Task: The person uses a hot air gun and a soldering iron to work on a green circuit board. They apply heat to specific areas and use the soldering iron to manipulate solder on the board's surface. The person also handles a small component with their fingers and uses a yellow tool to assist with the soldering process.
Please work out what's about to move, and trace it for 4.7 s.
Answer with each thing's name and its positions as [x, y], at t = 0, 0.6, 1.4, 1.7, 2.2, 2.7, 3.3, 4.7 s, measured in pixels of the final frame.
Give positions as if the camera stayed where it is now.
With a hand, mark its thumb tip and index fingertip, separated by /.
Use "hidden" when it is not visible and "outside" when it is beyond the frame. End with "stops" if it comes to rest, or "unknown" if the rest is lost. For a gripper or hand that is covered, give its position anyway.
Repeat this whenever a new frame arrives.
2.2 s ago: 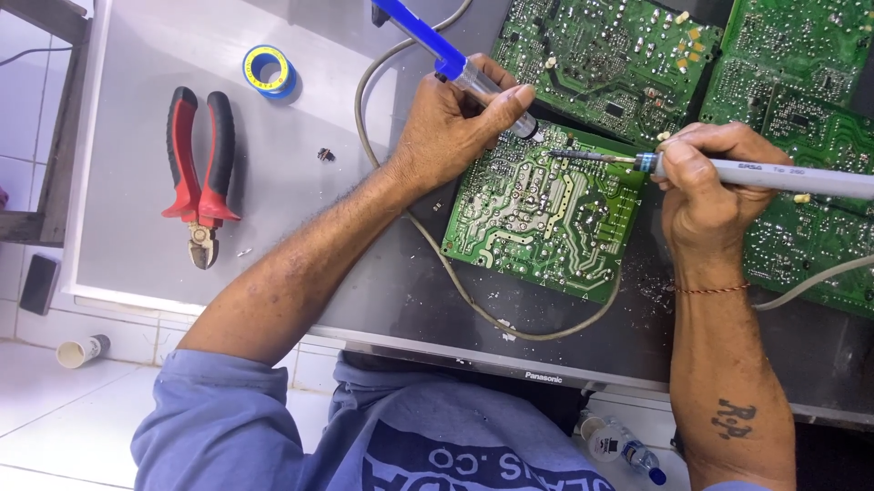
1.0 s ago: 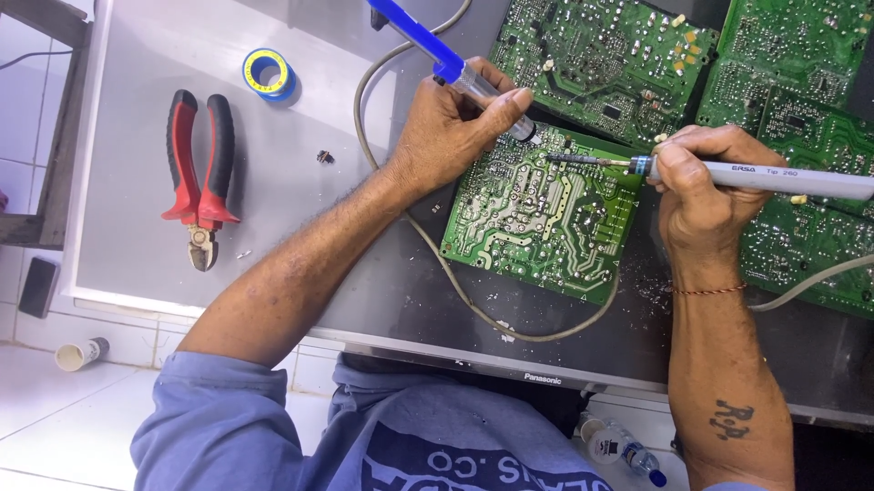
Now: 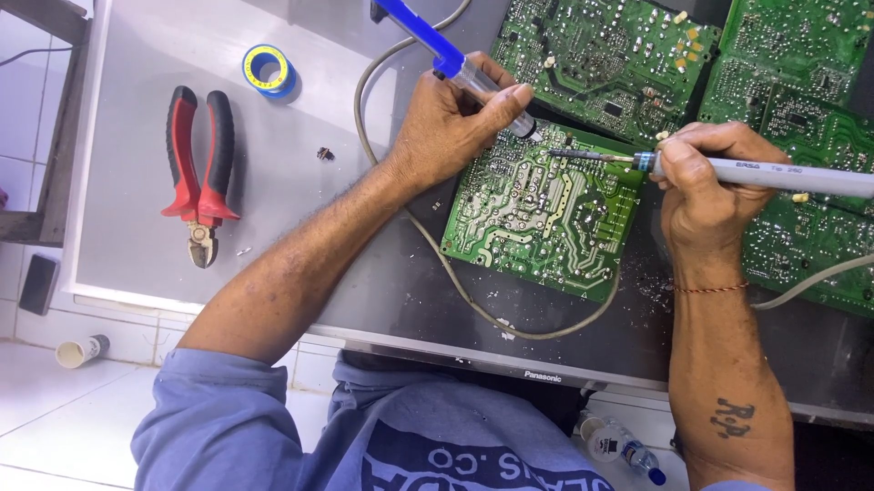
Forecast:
blue and clear desoldering pump: [449, 63] [469, 74] [474, 83] stops
gray soldering iron: [714, 169] [710, 175] [709, 175] [707, 175] [710, 175] [711, 177] [707, 194] [690, 215]
left hand: [526, 91]/[513, 106] [530, 114]/[517, 125] [535, 121]/[526, 130] stops
right hand: [674, 141]/[674, 154] [672, 151]/[670, 160] [669, 153]/[670, 159] [668, 152]/[669, 161] [671, 154]/[671, 160] [671, 154]/[671, 160] [662, 166]/[664, 177] [644, 177]/[652, 185]

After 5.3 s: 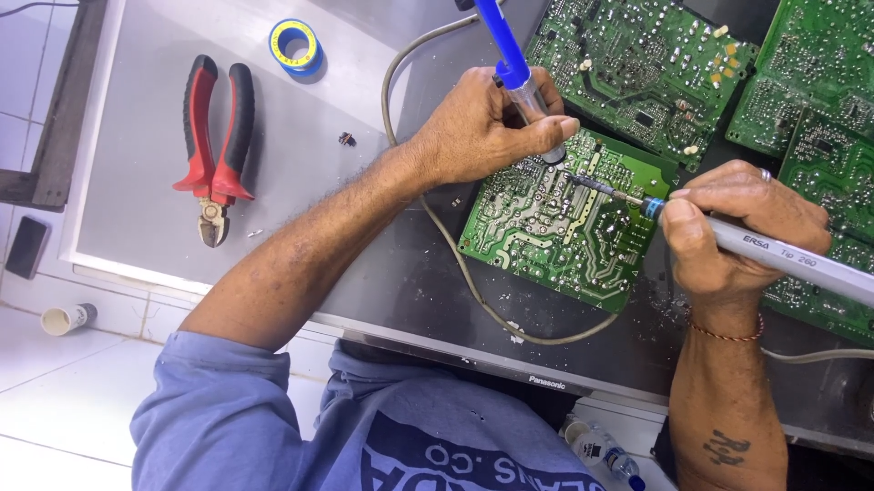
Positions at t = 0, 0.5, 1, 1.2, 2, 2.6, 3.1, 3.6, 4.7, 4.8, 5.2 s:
blue and clear desoldering pump: [515, 76] [514, 76] [514, 76] [515, 76] [515, 77] [502, 57] [512, 66] stops
gray soldering iron: [722, 235] [724, 231] [727, 232] [726, 232] [728, 231] [749, 221] [715, 223] stops
left hand: [572, 122]/[557, 134] [574, 122]/[558, 133] [573, 122]/[558, 135] [574, 124]/[559, 134] [574, 124]/[557, 135] [559, 102]/[550, 112] [565, 114]/[534, 125] [565, 113]/[539, 123] [565, 114]/[533, 123] stops
right hand: [679, 192]/[683, 201] [679, 190]/[682, 202] [684, 189]/[685, 198] [683, 189]/[686, 200] [685, 188]/[687, 202] [713, 187]/[713, 196] [674, 186]/[678, 196] stops

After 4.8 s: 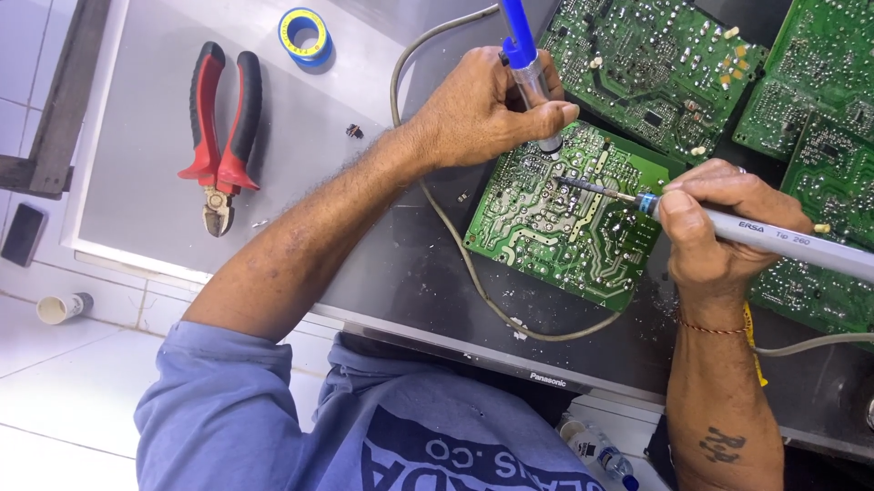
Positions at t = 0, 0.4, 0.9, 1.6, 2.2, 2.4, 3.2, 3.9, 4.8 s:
gray soldering iron: [718, 225] [719, 225] [721, 226] [720, 223] [720, 224] [721, 225] [721, 224] [722, 224] [758, 232]

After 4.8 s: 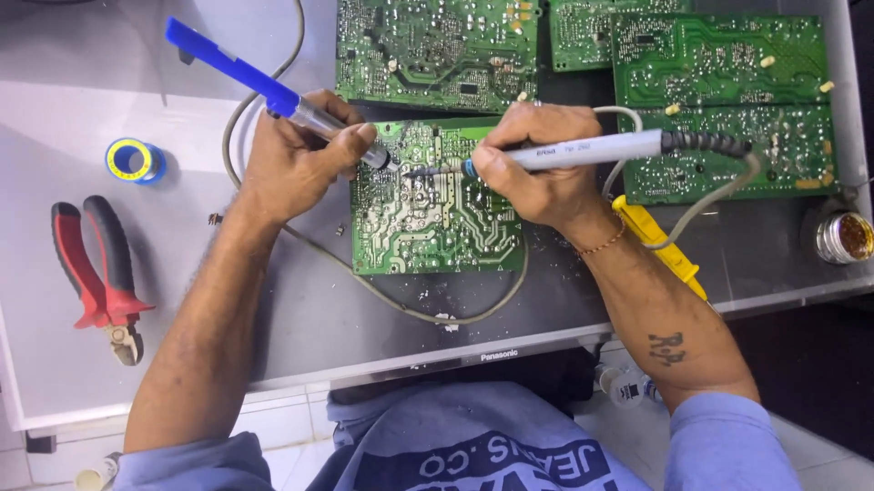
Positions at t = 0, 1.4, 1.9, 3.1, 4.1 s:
blue and clear desoldering pump: [283, 100] [438, 320] [509, 369] [352, 423] [466, 357]
gray soldering iron: [567, 154] [781, 245] [780, 255] [700, 284] [698, 284]
left hand: [366, 131]/[365, 143] [525, 339]/[520, 322] [574, 373]/[576, 338] [417, 401]/[416, 358] [422, 362]/[459, 268]
right hand: [483, 148]/[488, 163] [751, 220]/[743, 226] [749, 229]/[745, 232] [687, 265]/[683, 262] [682, 267]/[674, 269]

